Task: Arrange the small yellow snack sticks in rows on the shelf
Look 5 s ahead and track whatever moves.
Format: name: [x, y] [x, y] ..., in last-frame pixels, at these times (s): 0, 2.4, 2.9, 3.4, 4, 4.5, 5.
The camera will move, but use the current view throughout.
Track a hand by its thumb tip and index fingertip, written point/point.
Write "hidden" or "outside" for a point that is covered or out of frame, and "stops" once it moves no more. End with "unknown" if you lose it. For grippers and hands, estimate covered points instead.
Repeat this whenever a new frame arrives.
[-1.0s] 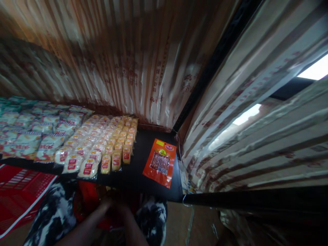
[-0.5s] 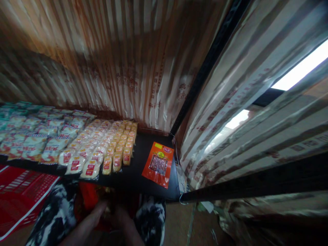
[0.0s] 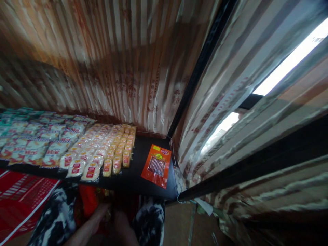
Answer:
small yellow snack packet: hidden hidden hidden [111, 208] [109, 204] [111, 200] [111, 199]
left hand: [112, 204]/[111, 207] [109, 201]/[111, 202] [113, 199]/[114, 199] [111, 202]/[111, 201] [106, 204]/[109, 204] stops
right hand: [109, 221]/[108, 214] [117, 207]/[112, 201] [121, 205]/[113, 199] unknown

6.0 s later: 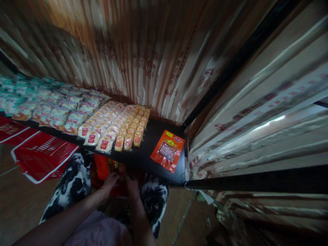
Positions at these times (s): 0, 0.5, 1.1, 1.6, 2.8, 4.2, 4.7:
small yellow snack packet: [122, 170] [122, 170] [118, 173] [118, 172] [124, 174] [133, 154] [135, 148]
left hand: [121, 175]/[120, 176] [118, 175]/[120, 175] [118, 178]/[121, 176] [118, 177]/[120, 175] [117, 176]/[120, 175] [124, 160]/[129, 157] [126, 159]/[130, 153]

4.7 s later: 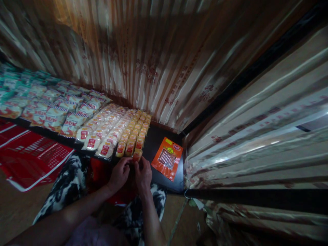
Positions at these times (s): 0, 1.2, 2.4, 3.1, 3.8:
small yellow snack packet: [137, 156] [139, 148] [139, 140] stops
left hand: [127, 166]/[132, 160] [129, 160]/[137, 156] [134, 157]/[140, 150] [134, 156]/[139, 152] [133, 156]/[138, 152]
right hand: [139, 163]/[140, 157] [141, 155]/[141, 151] [143, 142]/[145, 136] [146, 141]/[146, 135] [147, 137]/[146, 132]

